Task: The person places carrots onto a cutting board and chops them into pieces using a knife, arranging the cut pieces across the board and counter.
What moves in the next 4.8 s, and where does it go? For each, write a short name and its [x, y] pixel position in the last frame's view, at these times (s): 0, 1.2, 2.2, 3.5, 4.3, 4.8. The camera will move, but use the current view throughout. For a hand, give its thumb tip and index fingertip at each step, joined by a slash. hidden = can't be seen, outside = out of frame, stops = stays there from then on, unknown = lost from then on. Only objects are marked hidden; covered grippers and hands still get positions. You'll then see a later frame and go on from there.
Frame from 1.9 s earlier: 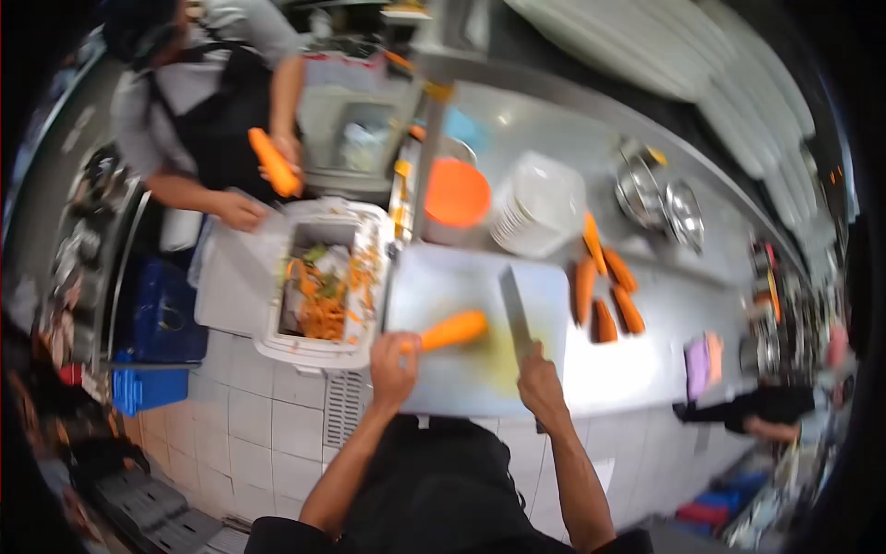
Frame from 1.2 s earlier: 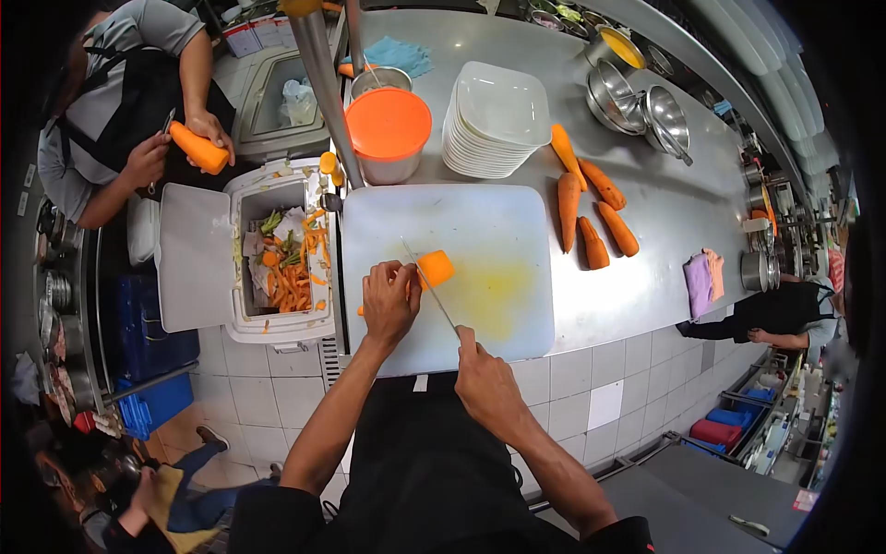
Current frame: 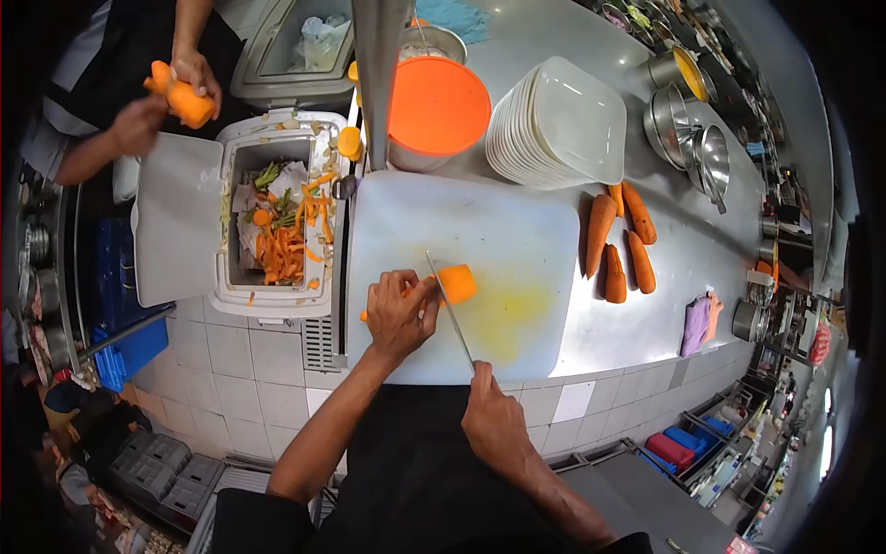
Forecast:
steel cleaver: [453, 316] [439, 280] [498, 337] [487, 326] [477, 299] [484, 311]
peeled carrot, cut down to its tip: [421, 295] [426, 286] [457, 292] [449, 289] [453, 285] [401, 298]
left hand: [431, 293]/[436, 279] [421, 284]/[420, 275] [450, 322]/[444, 304] [465, 305]/[467, 299] [456, 303]/[456, 293] [408, 319]/[380, 305]
right hand: [474, 398]/[478, 373] [456, 336]/[465, 330] [513, 393]/[521, 379] [500, 394]/[503, 381] [490, 356]/[497, 342] [492, 361]/[504, 349]

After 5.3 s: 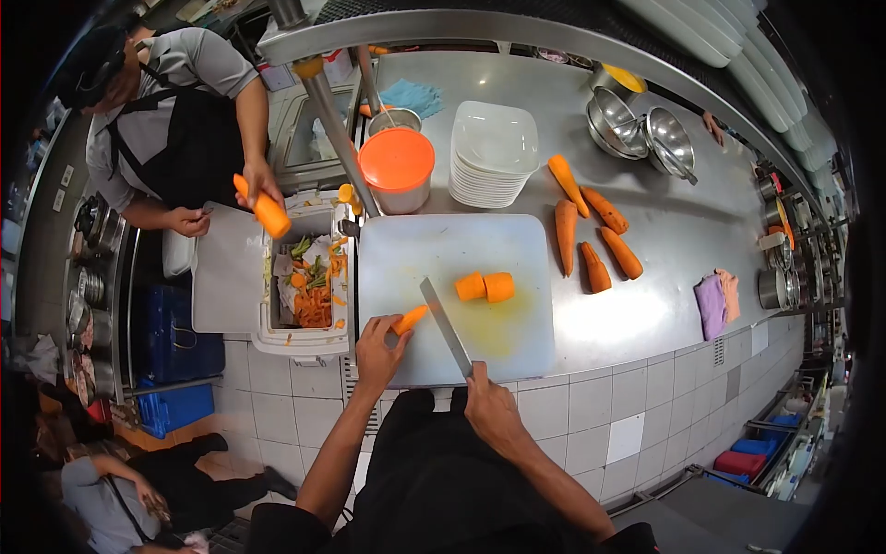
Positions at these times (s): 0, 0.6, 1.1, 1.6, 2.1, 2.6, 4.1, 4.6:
steel cleaver: [447, 331] [523, 325] [567, 339] [552, 324] [564, 317] [538, 312] [504, 309] [504, 326]
peeled carrot, cut down to its tip: [410, 320] [401, 303] [540, 229] [552, 226] stops
thick carrot chunk: [498, 287] [498, 287] [498, 287] [511, 265] [508, 237] [508, 237] [544, 185] hidden
short carrot chunk: [471, 287] [471, 287] [471, 287] [471, 287] [471, 287] [471, 287] [530, 184] hidden
slender peeled carrot: [568, 184] [568, 184] [568, 184] [568, 184] [568, 184] [568, 184] [568, 184] [578, 164]
left hand: [409, 332]/[399, 319] [406, 308]/[394, 298] [530, 239]/[522, 217] [516, 274]/[515, 246] [470, 271]/[465, 255] [377, 315]/[376, 312] [562, 196]/[540, 184] [590, 166]/[565, 160]
right hand: [471, 390]/[475, 376] [526, 374]/[540, 364] [564, 380]/[575, 376] [555, 364]/[563, 359] [565, 354]/[571, 348] [539, 341]/[545, 336] [513, 332]/[518, 321] [508, 332]/[512, 319]

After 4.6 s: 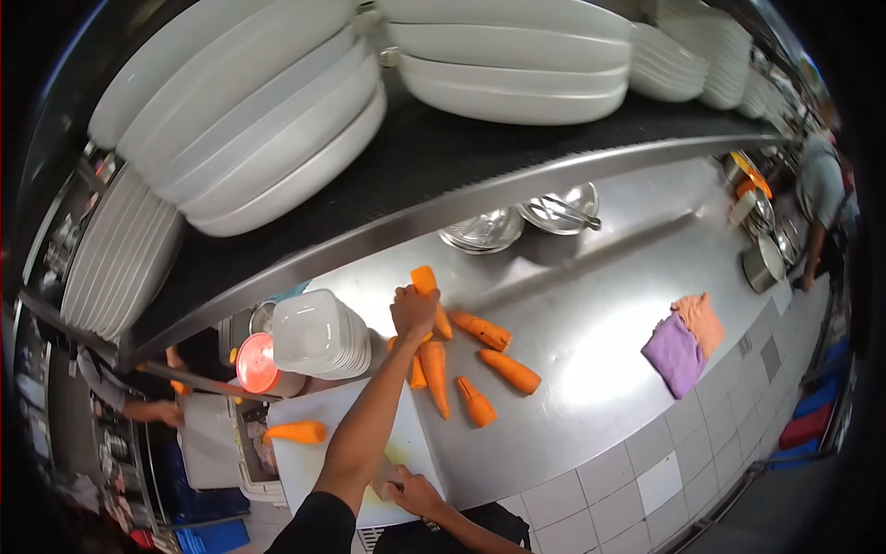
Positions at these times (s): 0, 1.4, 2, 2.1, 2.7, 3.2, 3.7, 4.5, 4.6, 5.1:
steel cleaver: [385, 479] [365, 484] [360, 480] [362, 479] [366, 468] [356, 445] [381, 470] [387, 457] [393, 459] [393, 471]
slender peeled carrot: [429, 295] [352, 477] [350, 476] [350, 475] [347, 473] [344, 461] [318, 471] [408, 371] stops
left hand: [438, 293]/[416, 295] [341, 493]/[331, 479] [337, 490]/[329, 479] [337, 490]/[328, 478] [335, 487]/[326, 475] [336, 487]/[328, 473] [312, 487]/[305, 474] [325, 417]/[319, 406] [296, 444]/[290, 434] [332, 452]/[326, 439]
right hand: [386, 486]/[397, 470] [372, 534]/[373, 522] [370, 531]/[365, 521] [371, 530]/[367, 520] [380, 518]/[373, 504] [372, 498]/[368, 479] [400, 509]/[394, 485] [409, 485]/[411, 470] [416, 489]/[418, 473] [404, 502]/[406, 484]

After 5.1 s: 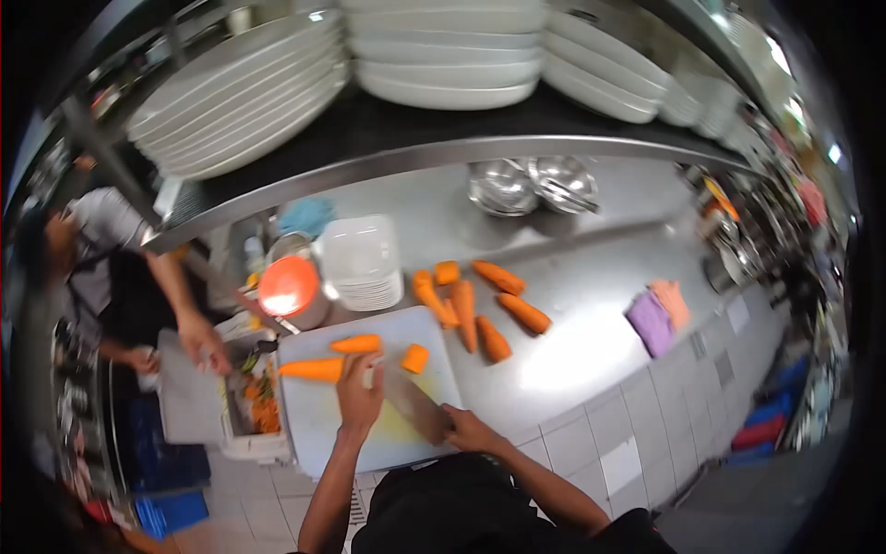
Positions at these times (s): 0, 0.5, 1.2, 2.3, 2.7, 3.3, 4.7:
steel cleaver: [417, 406] [393, 383] [399, 383] [399, 383] [399, 383] [399, 383] [406, 406]
long unpeeled carrot: [465, 313] [472, 301] [477, 352] [208, 386] [232, 366] hidden hidden
short unpeeled carrot: [493, 339] [488, 363] [479, 400] [212, 395] [194, 351] hidden hidden
thick unpeeled carrot: [523, 313] [523, 313] [519, 304] [441, 325] [315, 255] [286, 213] [292, 219]
blemished unpeeled carrot: [498, 277] [498, 277] [498, 277] [465, 289] [333, 230] hidden [307, 207]
left hand: [385, 368]/[381, 353] [515, 354]/[492, 308] [486, 380]/[474, 345] [187, 373]/[192, 365] [208, 357]/[211, 349] [210, 402]/[216, 398] [395, 344]/[394, 332]
right hand: [439, 430]/[439, 413] [424, 414]/[429, 400] [524, 315]/[528, 300] [447, 323]/[446, 307] [303, 244]/[309, 236] [309, 233]/[311, 225] [421, 425]/[421, 406]

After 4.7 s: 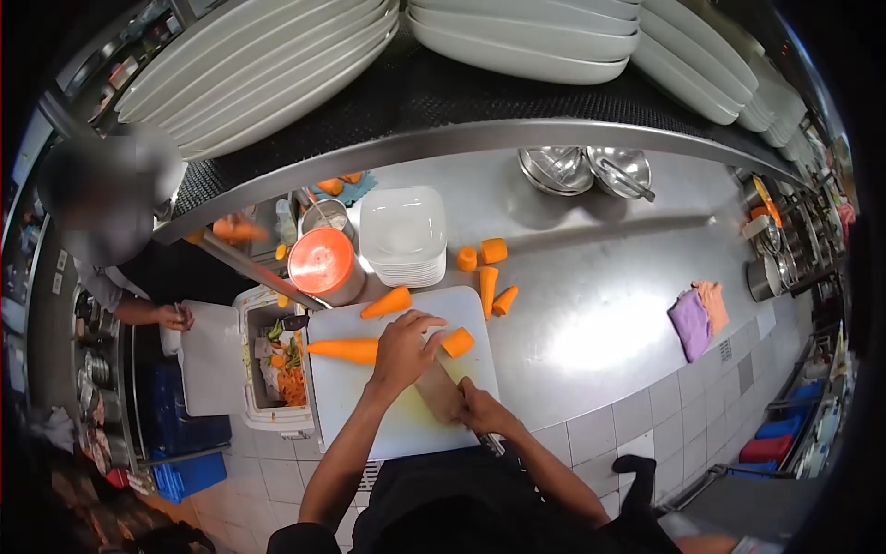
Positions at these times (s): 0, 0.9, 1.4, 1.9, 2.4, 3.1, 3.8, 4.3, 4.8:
steel cleaver: [440, 392] [480, 376] [429, 412] [419, 415] [418, 413] [417, 407] [429, 409] [430, 420] [435, 420]
short peeled carrot: [388, 303] [399, 352] [408, 392] [410, 391] [411, 389] [409, 388] [402, 391] [401, 396] [401, 402]
left hand: [438, 334]/[438, 321] [401, 367]/[389, 349] [403, 412]/[389, 393] [403, 400]/[396, 391] [402, 398]/[398, 392] [402, 400]/[395, 391] [387, 409]/[379, 404] [394, 363]/[387, 356] [439, 361]/[436, 351]
right hand: [455, 415]/[457, 394] [504, 419]/[512, 411] [453, 457]/[457, 445] [447, 468]/[443, 448] [448, 469]/[443, 449] [449, 461]/[443, 450] [456, 454]/[452, 440] stops

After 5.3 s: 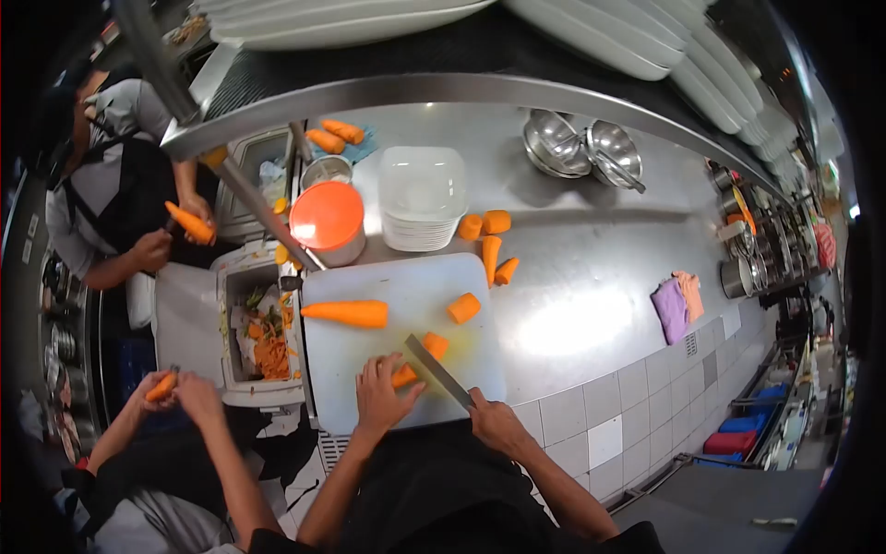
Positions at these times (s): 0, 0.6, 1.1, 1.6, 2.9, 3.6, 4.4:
steel cleaver: [439, 374] [552, 343] [544, 326] [568, 319] [452, 370] [415, 380] [513, 352]
slender peeled carrot: [490, 258] [490, 258] [490, 258] [508, 238] [398, 367] [397, 364] [387, 368]
short peeled carrot: [407, 374] [437, 309] [466, 265] [449, 271] stops
stubby carrot chunk: [433, 346] [445, 308] [442, 299] [439, 291] stops
left hand: [413, 377]/[397, 361] [452, 319]/[440, 300] [484, 263]/[477, 250] [522, 247]/[506, 227] [395, 389]/[377, 367] [388, 388]/[375, 372] [437, 339]/[435, 330]
right hand: [472, 409]/[476, 400] [551, 384]/[558, 382] [546, 364]/[552, 361] [570, 360]/[575, 357] [475, 411]/[482, 399] [444, 424]/[448, 415] [520, 401]/[528, 393]

